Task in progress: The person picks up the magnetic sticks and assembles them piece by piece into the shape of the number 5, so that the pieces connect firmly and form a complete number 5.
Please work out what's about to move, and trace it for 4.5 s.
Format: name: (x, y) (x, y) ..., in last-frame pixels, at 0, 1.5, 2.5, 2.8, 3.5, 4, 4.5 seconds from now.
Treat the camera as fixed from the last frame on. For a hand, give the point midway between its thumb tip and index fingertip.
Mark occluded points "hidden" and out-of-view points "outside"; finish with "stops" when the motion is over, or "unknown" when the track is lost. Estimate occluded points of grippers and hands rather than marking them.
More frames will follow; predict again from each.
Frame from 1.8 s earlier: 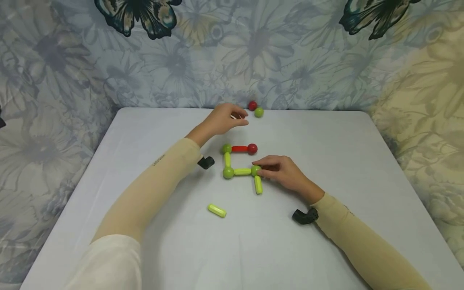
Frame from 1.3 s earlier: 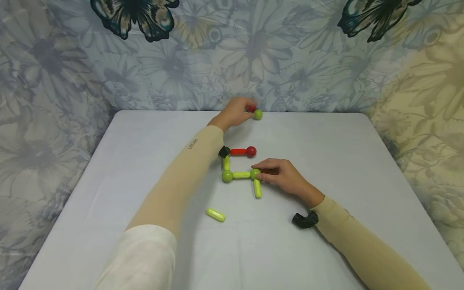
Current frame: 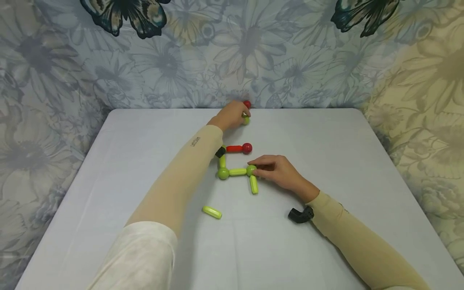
green magnetic ball: (246, 120) (245, 170) (251, 200) stops
left hand: (254, 118) (253, 171) (257, 201) (260, 203) (261, 199) (231, 185) (216, 202)
right hand: (257, 169) (257, 169) (257, 168) (256, 168) (256, 169) (261, 163) (262, 189)

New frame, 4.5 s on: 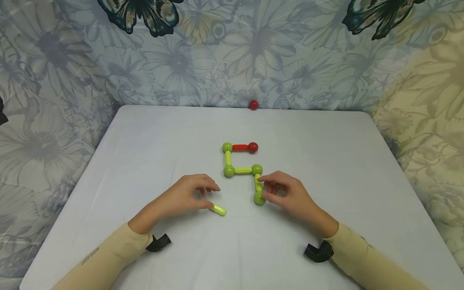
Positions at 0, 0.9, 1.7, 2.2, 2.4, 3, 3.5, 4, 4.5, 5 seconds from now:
lime green magnetic stick: (217, 209) (221, 204) (235, 195) (245, 196) stops
left hand: (223, 199) (225, 206) (240, 199) (248, 200) (249, 201) (250, 196) (259, 135) (257, 110) (258, 107) (261, 106)
right hand: (268, 189) (265, 200) stops

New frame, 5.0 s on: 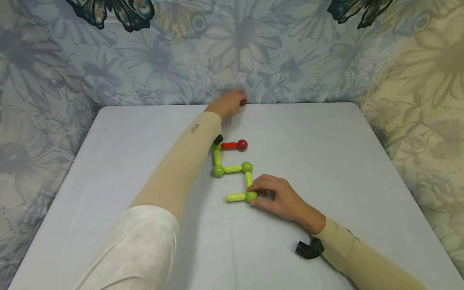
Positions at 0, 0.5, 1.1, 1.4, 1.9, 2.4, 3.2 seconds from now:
red magnetic ball: (242, 101) (235, 109) (227, 116) (218, 146) (206, 183) (210, 195) (216, 198)
left hand: (248, 102) (244, 110) (238, 118) (229, 145) (215, 184) (218, 197) (224, 199)

